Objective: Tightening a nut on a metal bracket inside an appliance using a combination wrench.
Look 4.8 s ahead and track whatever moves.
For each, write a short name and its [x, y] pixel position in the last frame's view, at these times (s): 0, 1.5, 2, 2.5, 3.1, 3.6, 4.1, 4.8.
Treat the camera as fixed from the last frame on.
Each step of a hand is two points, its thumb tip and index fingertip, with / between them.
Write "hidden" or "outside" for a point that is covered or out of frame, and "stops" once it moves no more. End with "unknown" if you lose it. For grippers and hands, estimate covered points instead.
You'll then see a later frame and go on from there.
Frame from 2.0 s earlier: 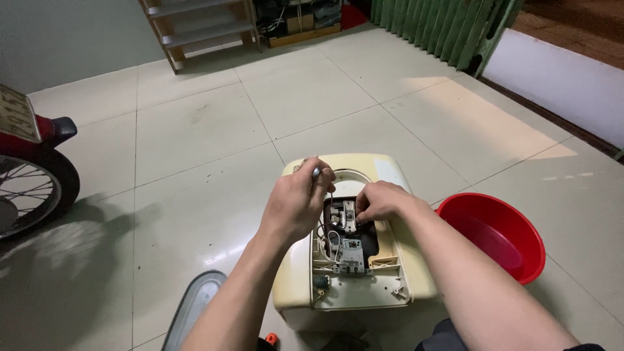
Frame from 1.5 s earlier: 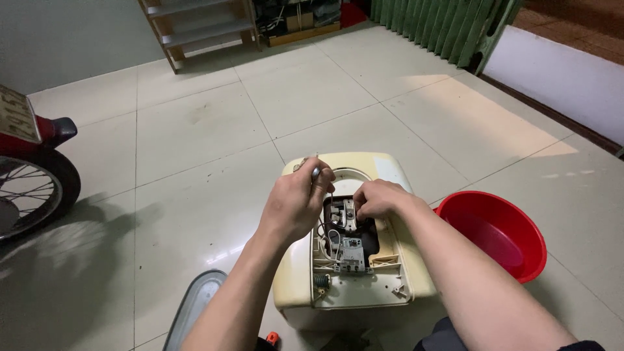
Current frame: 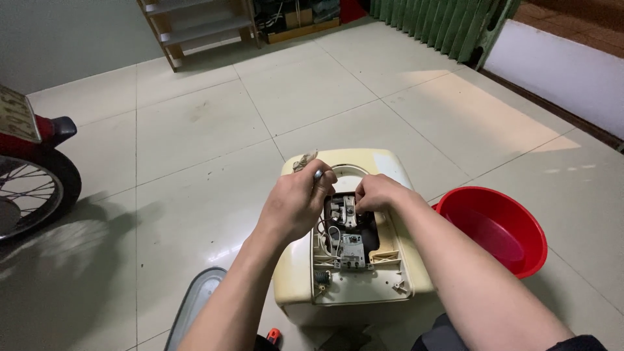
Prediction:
small silver wrench: [323, 180] [327, 184] [328, 184] [328, 185] [330, 186] [333, 190] [338, 194] [342, 199]
left hand: [328, 173]/[330, 183] [333, 185]/[334, 192] [334, 185]/[334, 193] [336, 187]/[334, 193] [336, 189]/[338, 192] [338, 195]/[337, 197] [343, 200]/[340, 205] [346, 204]/[343, 210]

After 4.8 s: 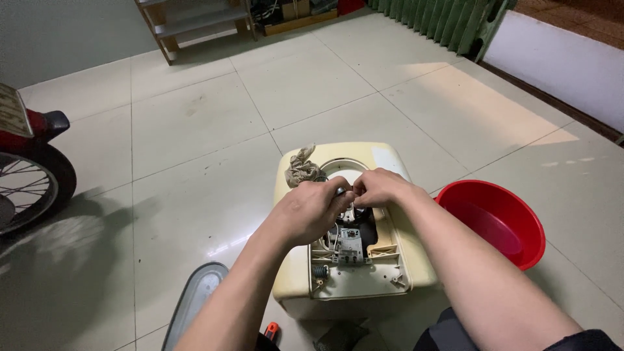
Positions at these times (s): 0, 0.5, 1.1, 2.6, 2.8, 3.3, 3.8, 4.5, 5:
small silver wrench: [340, 191] [342, 193] [344, 195] [347, 201] [348, 204] [351, 208] [354, 209] stops
left hand: [345, 197]/[342, 203] [346, 200]/[343, 206] [349, 200]/[346, 205] [351, 205]/[351, 209] [350, 206]/[350, 211] [355, 209]/[356, 214] [356, 211]/[358, 216] [358, 216]/[360, 219] [360, 216]/[361, 219]

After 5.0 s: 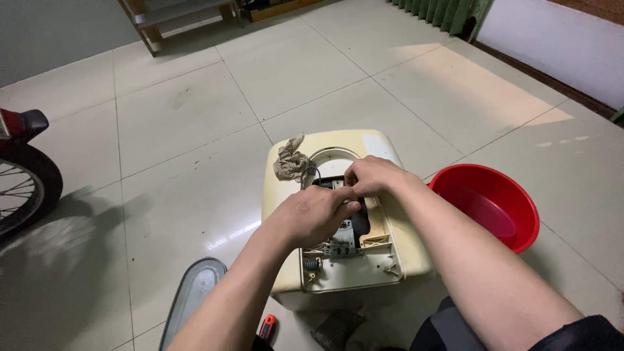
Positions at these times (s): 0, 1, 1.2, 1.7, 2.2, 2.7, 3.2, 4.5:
small silver wrench: [346, 201] [348, 202] [348, 202] [348, 203] [349, 203] [350, 204] [351, 207] [357, 213]
left hand: [349, 205]/[352, 208] [349, 207]/[353, 208] [350, 206]/[353, 208] [350, 208]/[353, 209] [350, 208]/[356, 201] [349, 210]/[357, 199] [351, 211]/[351, 210] [358, 220]/[348, 229]

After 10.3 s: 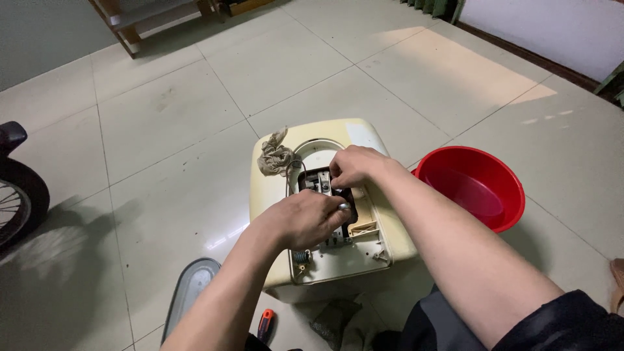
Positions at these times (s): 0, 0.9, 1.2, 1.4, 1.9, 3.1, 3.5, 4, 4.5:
small silver wrench: [344, 206] [344, 207] [344, 207] [344, 207] [345, 207] [346, 207] [340, 197] stops
left hand: [344, 212]/[326, 228] [343, 212]/[327, 229] [343, 212]/[329, 228] [343, 211]/[328, 228] [344, 212]/[329, 229] [345, 216]/[335, 228] [338, 207]/[330, 215] [333, 203]/[329, 212] [333, 203]/[330, 211]

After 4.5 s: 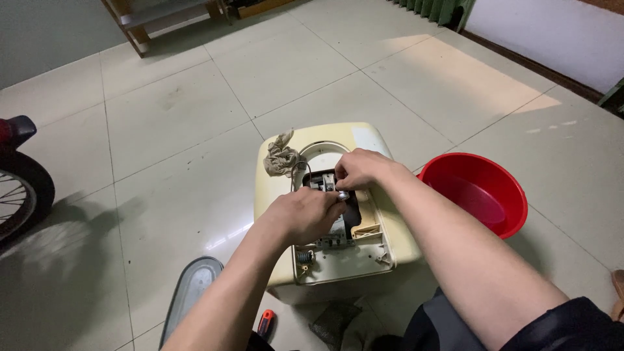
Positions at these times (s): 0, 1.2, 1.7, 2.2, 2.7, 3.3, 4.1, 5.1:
small silver wrench: [342, 195] [345, 198] [344, 198] [343, 197] [343, 198] [344, 198] [338, 189] [323, 187]
left hand: [338, 204]/[334, 213] [339, 208]/[335, 218] [338, 207]/[333, 219] [337, 209]/[330, 221] [337, 208]/[330, 221] [338, 208]/[329, 222] [335, 201]/[328, 211] [323, 200]/[318, 207]
right hand: [340, 185]/[344, 187] [340, 186]/[344, 189] [340, 186]/[343, 188] [338, 186]/[344, 188] [339, 186]/[344, 187] [339, 185]/[344, 187] [315, 177]/[314, 173] [334, 187]/[341, 188]

